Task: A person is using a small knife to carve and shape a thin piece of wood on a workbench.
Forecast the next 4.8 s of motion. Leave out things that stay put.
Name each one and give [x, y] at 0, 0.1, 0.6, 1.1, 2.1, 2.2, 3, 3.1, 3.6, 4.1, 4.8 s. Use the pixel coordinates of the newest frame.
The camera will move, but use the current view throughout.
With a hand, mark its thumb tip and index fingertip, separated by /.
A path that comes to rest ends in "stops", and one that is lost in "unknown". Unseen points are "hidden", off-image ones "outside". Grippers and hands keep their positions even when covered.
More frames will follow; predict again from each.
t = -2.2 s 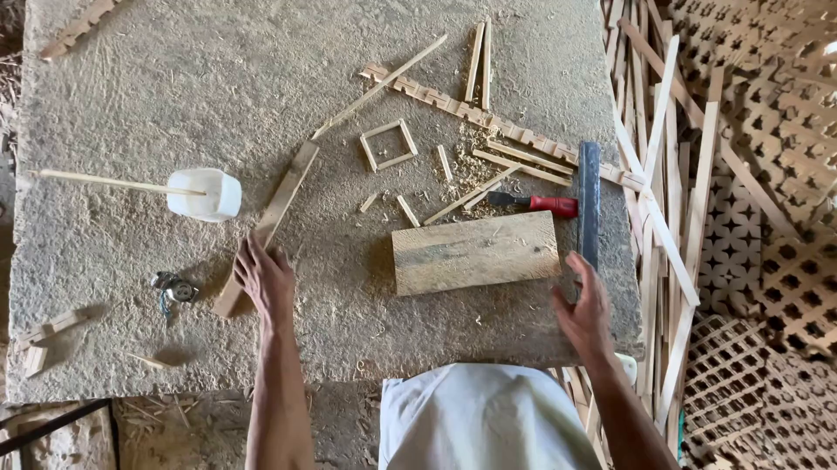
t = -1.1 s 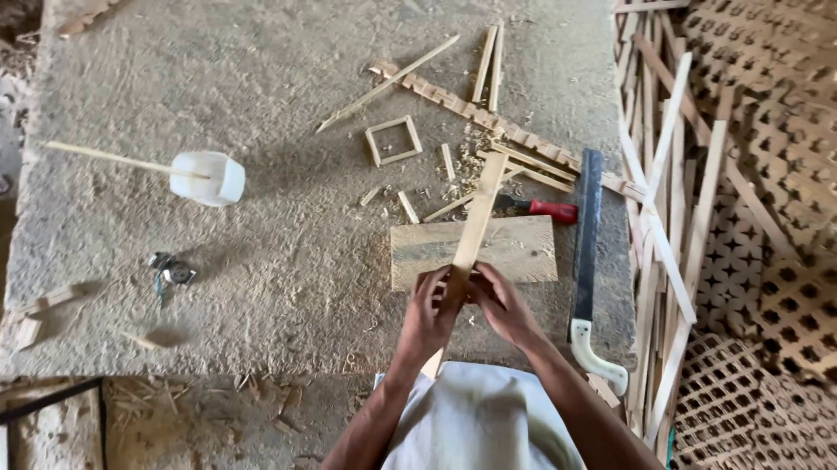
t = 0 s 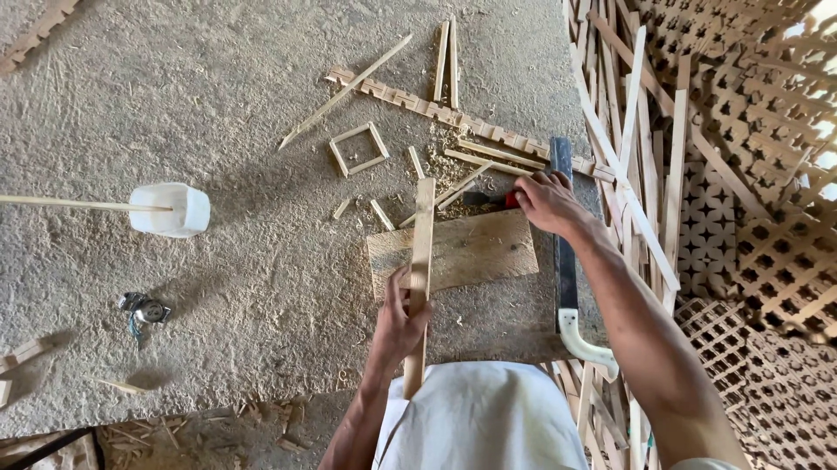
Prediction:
flat wooden slat: [420, 287] [421, 285] [417, 266] [418, 271] [426, 273] [427, 273] stops
red-handled chisel knife: [505, 200] [514, 200] [501, 205] [492, 191] [493, 200] [483, 229] [453, 265] [454, 263] [452, 257] [449, 245] [443, 244]
left hand: [429, 305]/[408, 272] [429, 295]/[407, 269] [428, 270]/[405, 247] [427, 272]/[411, 257] [414, 263]/[439, 263] [420, 267]/[439, 267] [429, 240]/[440, 250] [433, 236]/[441, 248] [437, 232]/[444, 250] [436, 234]/[444, 260] [435, 232]/[443, 264]
right hand: [514, 197]/[514, 194] [508, 200]/[514, 193] [505, 212]/[501, 203] [497, 203]/[492, 193] [498, 191]/[499, 178] [483, 221]/[481, 202] [452, 278]/[448, 243] [454, 271]/[451, 239] [450, 264]/[447, 234] [451, 258]/[448, 227] [452, 260]/[442, 225]

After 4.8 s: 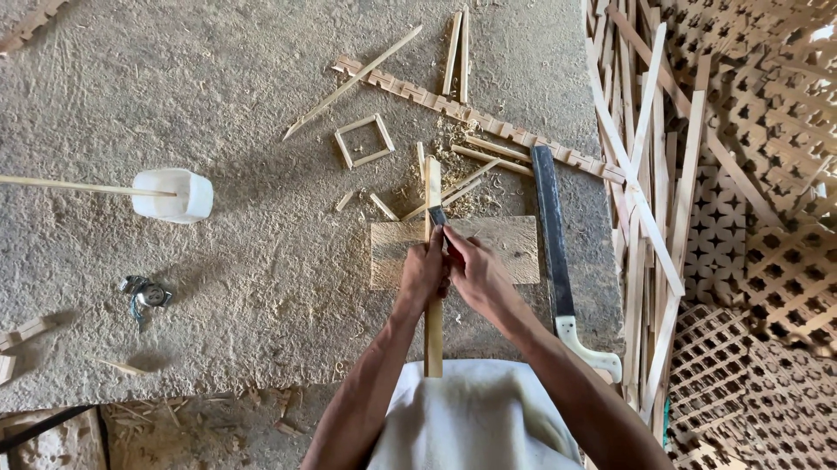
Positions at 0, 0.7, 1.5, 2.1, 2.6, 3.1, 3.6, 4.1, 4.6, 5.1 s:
left hand: [440, 232]/[446, 264] [421, 235]/[433, 246] [440, 233]/[442, 247] [428, 231]/[433, 249] [438, 234]/[433, 250] stops
right hand: [455, 262]/[447, 226] [449, 257]/[448, 230] [453, 268]/[449, 242] stops

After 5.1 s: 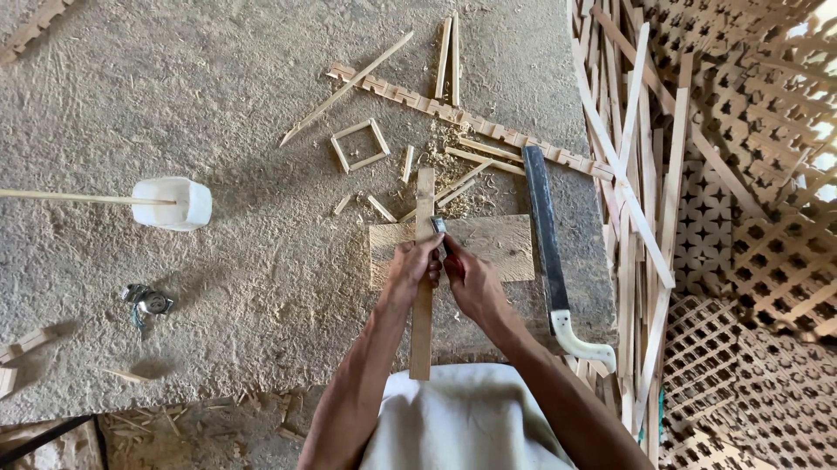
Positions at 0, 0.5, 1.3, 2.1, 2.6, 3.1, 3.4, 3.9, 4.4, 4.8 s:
red-handled chisel knife: [450, 256] [446, 252] [447, 245] [446, 245] [447, 244] [444, 242] [443, 239] [443, 240] [442, 231] [443, 240]
right hand: [447, 267]/[445, 240] [447, 261]/[444, 233] [450, 253]/[445, 226] [445, 252]/[445, 228] [451, 250]/[446, 226] [442, 251]/[444, 225] [441, 246]/[441, 226] [447, 253]/[441, 221] [443, 237]/[437, 212] [444, 248]/[438, 219]

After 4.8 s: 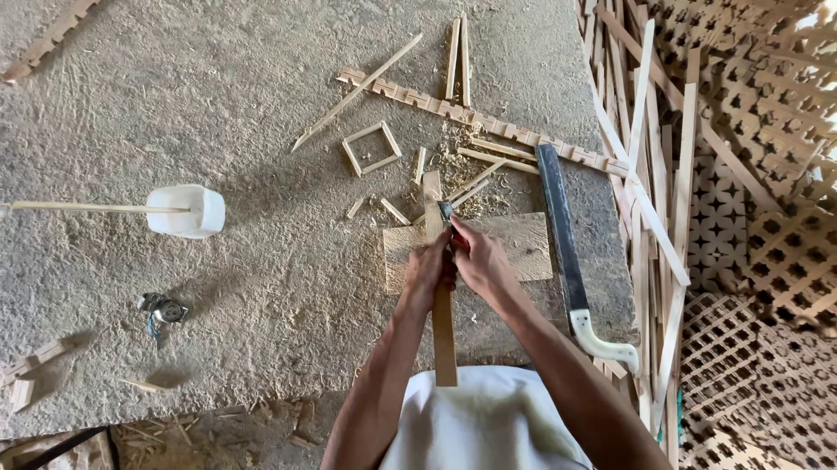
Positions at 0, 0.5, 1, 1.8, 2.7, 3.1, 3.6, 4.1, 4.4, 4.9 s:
flat wooden slat: [439, 279] [443, 281] [440, 284] [447, 236] stops
red-handled chisel knife: [458, 240] [461, 226] [486, 285] [481, 262] [473, 250] [474, 255] [473, 253] [471, 247] [473, 249] [468, 243]
left hand: [448, 228]/[451, 261] [451, 233]/[453, 261] [431, 239]/[456, 252] [439, 235]/[458, 251] [461, 225]/[464, 257] [460, 230]/[460, 256] [461, 227]/[462, 258] [461, 224]/[464, 258] stops
right hand: [460, 249]/[453, 219] [460, 233]/[458, 206] [473, 290]/[483, 257] [479, 279]/[479, 243] [474, 266]/[470, 232] [477, 272]/[471, 241] [476, 269]/[470, 236] [476, 265]/[471, 232] [478, 264]/[473, 233] [473, 259]/[468, 228]

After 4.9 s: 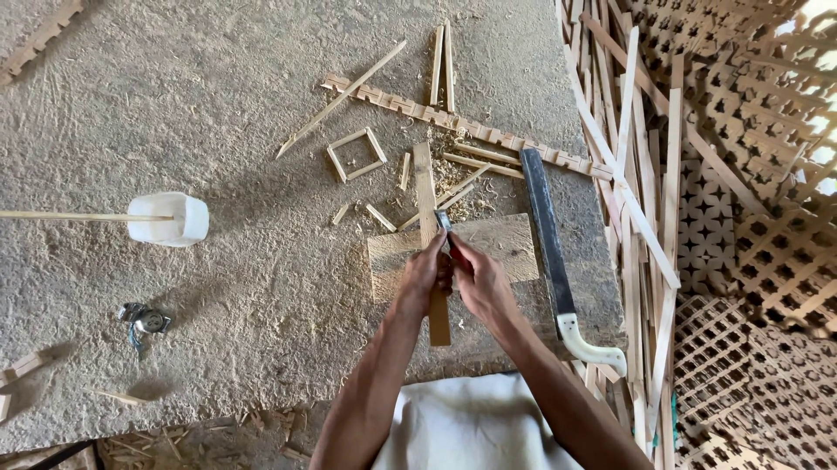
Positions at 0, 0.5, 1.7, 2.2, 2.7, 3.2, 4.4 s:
flat wooden slat: [430, 243] [430, 243] [433, 246] [434, 247] [436, 249] [433, 247] [430, 261]
red-handled chisel knife: [454, 251] [454, 250] [457, 253] [458, 253] [463, 256] [458, 251] [507, 302]
left hand: [442, 228]/[444, 263] [442, 229]/[443, 265] [447, 234]/[446, 267] [448, 236]/[450, 266] [450, 238]/[449, 269] [450, 237]/[450, 266] [427, 261]/[441, 266]
right hand: [459, 267]/[454, 236] [459, 271]/[453, 237] [462, 270]/[456, 239] [465, 270]/[458, 240] [466, 269]/[461, 241] [464, 269]/[458, 237] [493, 318]/[509, 281]

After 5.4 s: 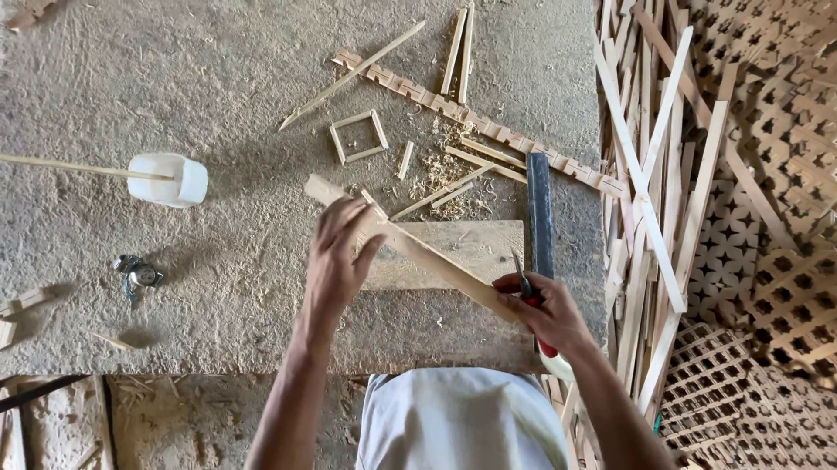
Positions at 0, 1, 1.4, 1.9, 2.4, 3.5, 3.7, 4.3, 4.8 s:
flat wooden slat: [412, 248] [418, 251] [418, 278] [423, 267] [414, 273] [422, 270] stops
red-handled chisel knife: [532, 303] [467, 275] [448, 288] [451, 282] [461, 272] [447, 246] [446, 244] [445, 222] [444, 241]
left hand: [382, 234]/[373, 209] [375, 279]/[378, 277] [393, 298]/[394, 299] [415, 258]/[415, 253] [414, 242]/[415, 239] [412, 243]/[411, 221] stops
right hand: [502, 301]/[501, 285] [450, 250]/[454, 245] [428, 266]/[433, 264] [428, 259]/[434, 258] [446, 286]/[460, 245] [448, 252]/[447, 227] [444, 253]/[446, 228] [442, 230]/[445, 207] [442, 254]/[444, 228]

